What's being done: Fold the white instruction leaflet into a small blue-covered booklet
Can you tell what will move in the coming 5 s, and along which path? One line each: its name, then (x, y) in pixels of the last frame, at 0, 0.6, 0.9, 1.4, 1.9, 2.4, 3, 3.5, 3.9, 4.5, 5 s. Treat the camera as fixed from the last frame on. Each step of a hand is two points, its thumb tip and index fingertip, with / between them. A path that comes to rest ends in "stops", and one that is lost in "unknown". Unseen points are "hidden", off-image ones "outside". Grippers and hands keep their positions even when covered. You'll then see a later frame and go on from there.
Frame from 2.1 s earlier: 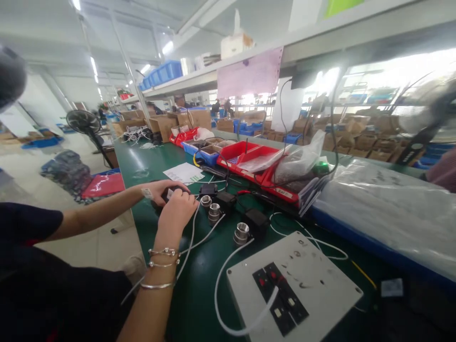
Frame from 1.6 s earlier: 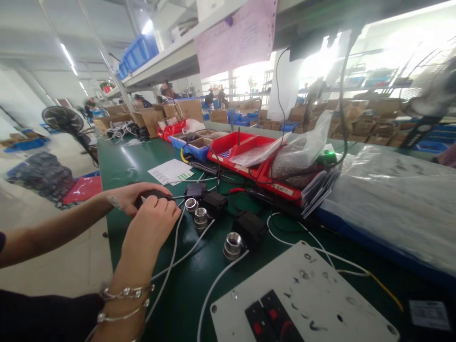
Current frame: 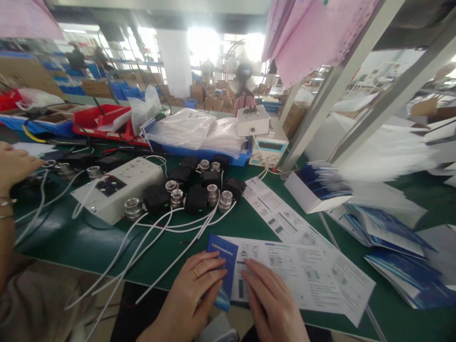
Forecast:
white instruction leaflet with blue cover: (274, 274) (268, 266) stops
left hand: (219, 281)/(232, 274) (218, 268)/(234, 257) (217, 268)/(233, 253) (216, 267)/(230, 251) (216, 267)/(230, 251) (216, 267)/(230, 251) (203, 263)/(214, 253) (206, 241)/(210, 248) (201, 269)/(207, 238) (203, 234)/(204, 235) (200, 281)/(209, 247)
right hand: (252, 286)/(237, 274) (252, 273)/(238, 253) (253, 274)/(238, 253) (253, 274)/(239, 253) (252, 273)/(239, 253) (248, 276)/(231, 264) (241, 275)/(226, 267) stops

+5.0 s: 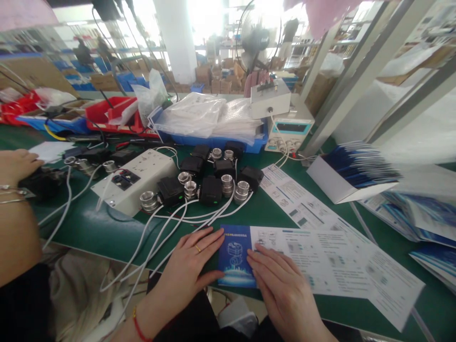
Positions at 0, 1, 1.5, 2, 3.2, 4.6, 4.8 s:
white instruction leaflet with blue cover: (291, 260) (294, 263) (284, 276) (277, 273) (243, 261) (237, 259) (238, 258)
left hand: (219, 271)/(226, 239) (228, 253)/(234, 238) (230, 299)/(235, 266) (235, 296)/(240, 267) (208, 258)/(213, 246) (206, 257)/(209, 242) (205, 258)/(210, 244)

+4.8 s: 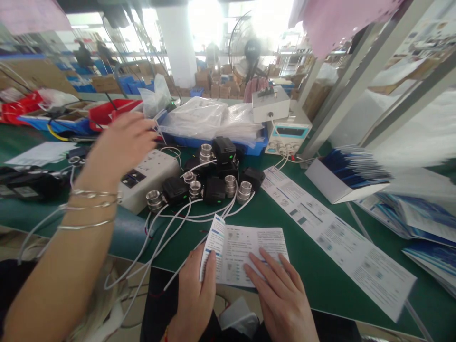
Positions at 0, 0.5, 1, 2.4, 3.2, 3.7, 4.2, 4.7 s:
white instruction leaflet with blue cover: (242, 255) (241, 255) (242, 255) (254, 255) (254, 253) (254, 253) (252, 247) (255, 254)
left hand: (211, 254)/(215, 241) (211, 253)/(215, 242) (211, 254)/(215, 244) (232, 259)/(247, 245) (226, 267)/(263, 254) (225, 268)/(263, 254) (238, 271)/(254, 264) (232, 268)/(267, 259)
right hand: (269, 284)/(244, 269) (269, 283)/(245, 269) (269, 284)/(245, 269) (266, 283)/(248, 279) (291, 264)/(277, 258) (295, 254)/(279, 247) (266, 256)/(255, 238) (292, 263)/(276, 248)

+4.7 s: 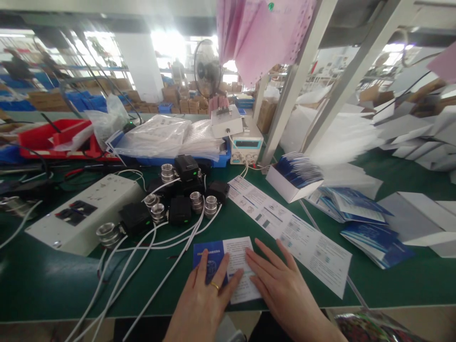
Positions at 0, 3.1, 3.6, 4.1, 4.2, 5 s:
white instruction leaflet with blue cover: (227, 270) hidden hidden (196, 283) (194, 282) (189, 283)

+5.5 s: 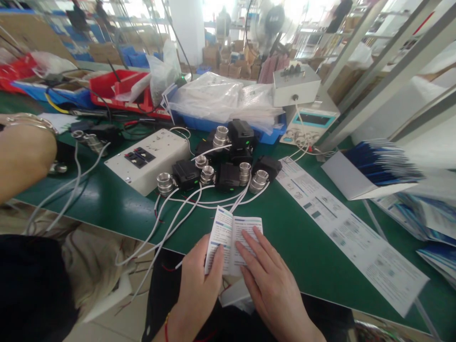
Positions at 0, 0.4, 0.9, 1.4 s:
white instruction leaflet with blue cover: (234, 243) (233, 243) (245, 247) (249, 248)
left hand: (221, 244)/(226, 246) (221, 244)/(226, 243) (234, 252)/(242, 238) (235, 243)/(243, 236)

